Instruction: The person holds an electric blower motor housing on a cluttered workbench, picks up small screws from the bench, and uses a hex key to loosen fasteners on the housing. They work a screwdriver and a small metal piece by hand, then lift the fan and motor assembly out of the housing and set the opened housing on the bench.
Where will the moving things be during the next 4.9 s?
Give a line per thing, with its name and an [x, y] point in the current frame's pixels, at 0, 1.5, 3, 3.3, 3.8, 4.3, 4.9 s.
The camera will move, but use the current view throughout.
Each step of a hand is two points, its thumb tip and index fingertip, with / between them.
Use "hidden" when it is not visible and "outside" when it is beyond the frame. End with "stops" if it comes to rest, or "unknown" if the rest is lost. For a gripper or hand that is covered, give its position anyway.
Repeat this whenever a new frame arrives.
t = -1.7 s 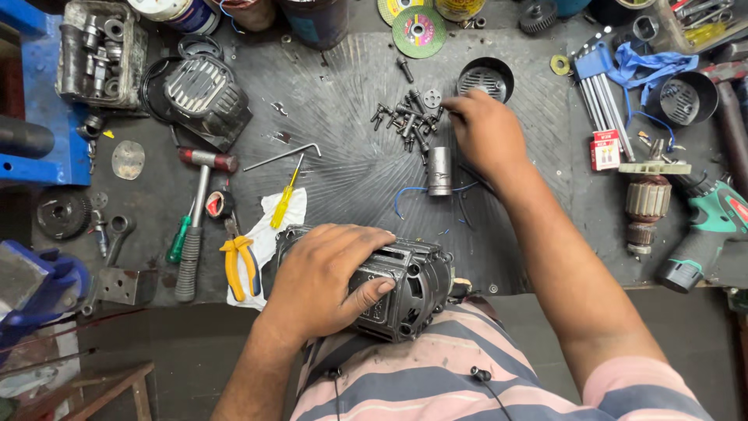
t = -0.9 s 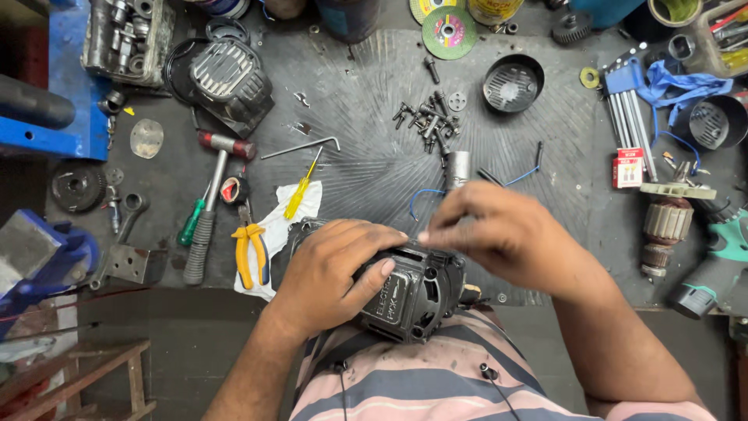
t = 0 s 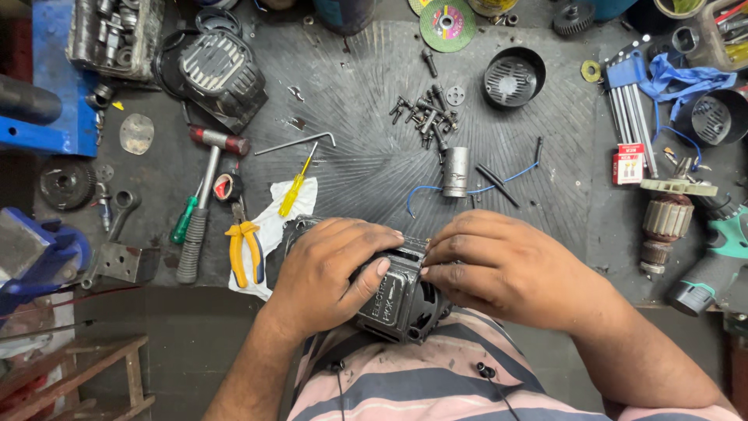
left hand: [385, 262]/[393, 241] [382, 271]/[393, 239] [375, 108]/[385, 98] [417, 103]/[414, 102] [366, 199]/[366, 177] [344, 251]/[343, 237] [358, 247]/[359, 233]
right hand: [443, 301]/[428, 274] [447, 345]/[437, 281] [412, 145]/[404, 140] [418, 143]/[408, 132] [417, 145]/[404, 133] [417, 144]/[404, 132] [420, 140]/[410, 130]

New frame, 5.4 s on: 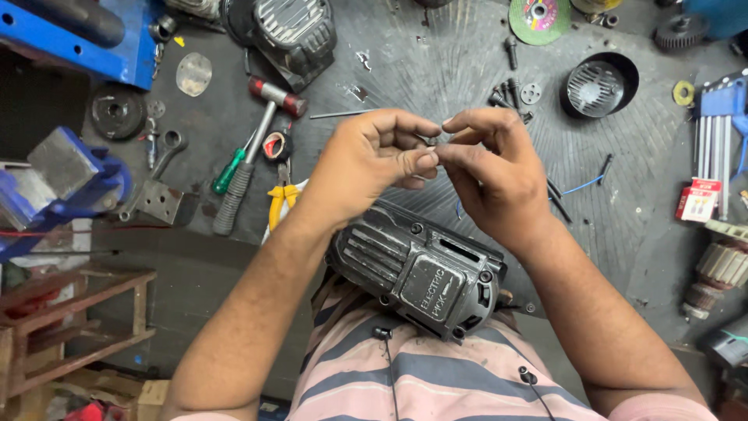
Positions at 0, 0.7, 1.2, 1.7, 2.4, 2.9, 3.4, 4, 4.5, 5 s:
small black screw: [430, 143] [360, 194] [355, 202] stops
small black screw: hidden hidden hidden hidden hidden hidden [520, 215] [384, 320] [382, 305] hidden
left hand: [430, 155]/[436, 132] [350, 199]/[347, 187] [343, 215]/[342, 201] [332, 224]/[343, 204] [369, 194]/[378, 177] [317, 266]/[306, 262] [323, 263]/[314, 259] [315, 278]/[313, 266] [303, 298]/[308, 287] [341, 326]/[349, 309]
right hand: [441, 158]/[441, 151] [500, 169]/[509, 148] [547, 198]/[558, 177] [546, 193]/[554, 178] [485, 100]/[493, 89] [480, 141]/[484, 128] [529, 226]/[543, 218] [392, 330]/[390, 332] [390, 323]/[385, 314] [377, 341]/[383, 321]

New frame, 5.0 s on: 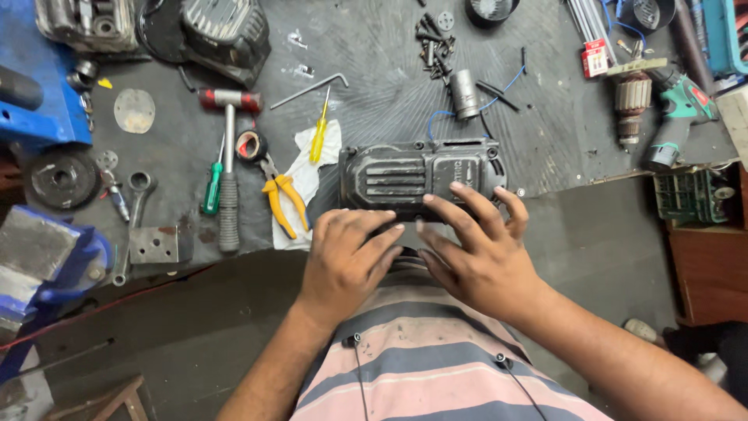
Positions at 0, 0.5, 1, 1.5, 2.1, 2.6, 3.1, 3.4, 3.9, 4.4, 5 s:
silver L-shaped hex key: [310, 90] [310, 90] [310, 90] [310, 90] [310, 90] [310, 90] [310, 90] [310, 90] [310, 90] [320, 80] [317, 148]
left hand: [394, 252]/[397, 229] [426, 226]/[416, 220] [384, 226]/[373, 218] [462, 224]/[452, 212] [490, 226]/[492, 202] [496, 219]/[496, 200] [495, 226]/[495, 200] [489, 228]/[493, 203] [420, 228]/[427, 216] [304, 88]/[303, 82] [312, 135]/[302, 115]
right hand: [428, 254]/[426, 231] [529, 129]/[531, 120] [453, 57]/[442, 52] [530, 170]/[525, 155] [509, 175]/[519, 152] [511, 161]/[520, 143] [516, 146]/[526, 128] [506, 159]/[511, 137] [498, 163]/[495, 146] [533, 185]/[543, 194] [539, 131]/[539, 135]

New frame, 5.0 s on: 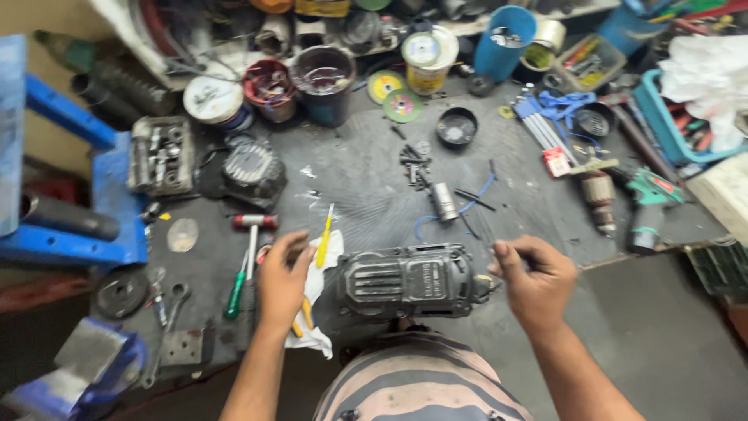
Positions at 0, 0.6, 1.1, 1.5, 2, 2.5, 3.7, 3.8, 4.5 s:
silver L-shaped hex key: [318, 258] [313, 344] [569, 263] [635, 215] [627, 225] hidden [452, 383] [403, 397] hidden
hex key set in blue holder: [538, 124] [536, 116] [549, 97] [597, 196] [597, 229] [586, 234] [529, 105] [535, 110] [540, 122]
left hand: [313, 249]/[306, 234] [332, 344]/[311, 325] [572, 263]/[571, 246] [618, 233]/[597, 224] [617, 231]/[598, 205] [610, 259]/[579, 221] [434, 389]/[416, 375] [389, 399]/[375, 396] [332, 315]/[319, 306]
right hand: [493, 239]/[494, 242] [521, 132]/[535, 116] [546, 87]/[542, 79] [589, 223]/[558, 206] [583, 257]/[559, 233] [573, 258]/[558, 232] [512, 111]/[523, 97] [515, 108]/[532, 88] [436, 319]/[453, 231]

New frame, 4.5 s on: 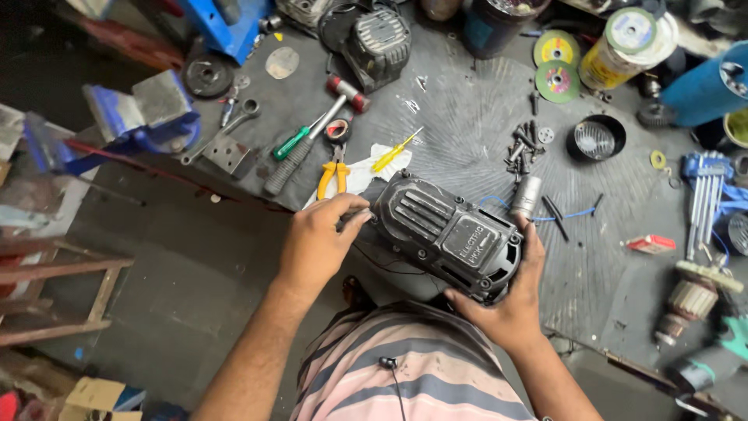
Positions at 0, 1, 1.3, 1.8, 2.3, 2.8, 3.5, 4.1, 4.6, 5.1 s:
silver L-shaped hex key: hidden [315, 188] [336, 199] [342, 198] [347, 195] [340, 188] [354, 189] [350, 190] [364, 191] [362, 190]
left hand: [368, 216]/[362, 201] [296, 165]/[295, 148] [305, 169]/[302, 155] [314, 171]/[313, 161] [350, 191]/[330, 179] [347, 190]/[341, 175] [366, 207]/[366, 187] [375, 200]/[374, 189] [369, 201]/[366, 195] [363, 201]/[371, 188]
right hand: [450, 290]/[533, 224] [442, 284]/[528, 226] [440, 281]/[518, 223] [439, 284]/[523, 225] [446, 284]/[527, 229] [472, 302]/[549, 249] [366, 214]/[379, 204] [374, 218]/[394, 213] [363, 222]/[372, 206] [363, 220]/[370, 203]

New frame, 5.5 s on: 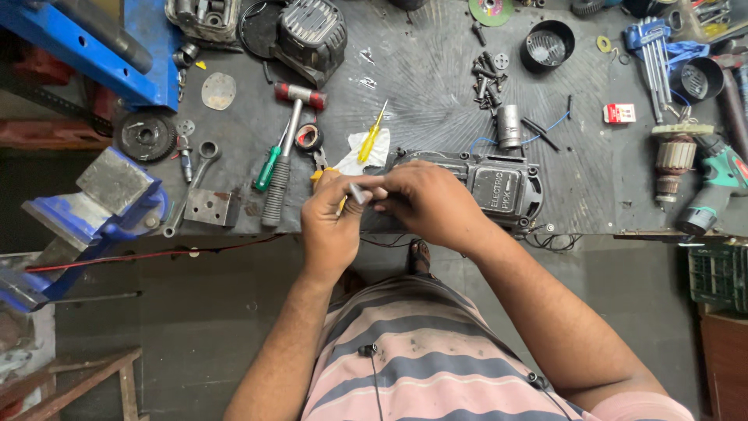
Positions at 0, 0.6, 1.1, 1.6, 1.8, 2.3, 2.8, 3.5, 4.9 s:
black electric motor housing: [467, 191] [468, 192] [467, 190] [467, 191] [467, 192] [465, 190] [464, 192] [486, 198] [522, 192]
silver L-shaped hex key: [359, 194] [354, 188] [361, 184] hidden hidden hidden hidden [552, 154] [502, 139]
left hand: [375, 190]/[376, 179] [373, 184]/[375, 181] [358, 191]/[368, 166] [371, 169]/[372, 196] [380, 173]/[368, 172] [369, 184]/[394, 190] [406, 221]/[388, 235] [507, 134]/[501, 164] [521, 143]/[505, 131]
right hand: [381, 209]/[379, 194] [383, 209]/[383, 198] [383, 204]/[372, 179] [390, 211]/[389, 200] [390, 211]/[385, 195] [444, 223]/[457, 189] [486, 232]/[527, 160] [487, 249]/[527, 168] [509, 175]/[506, 157]

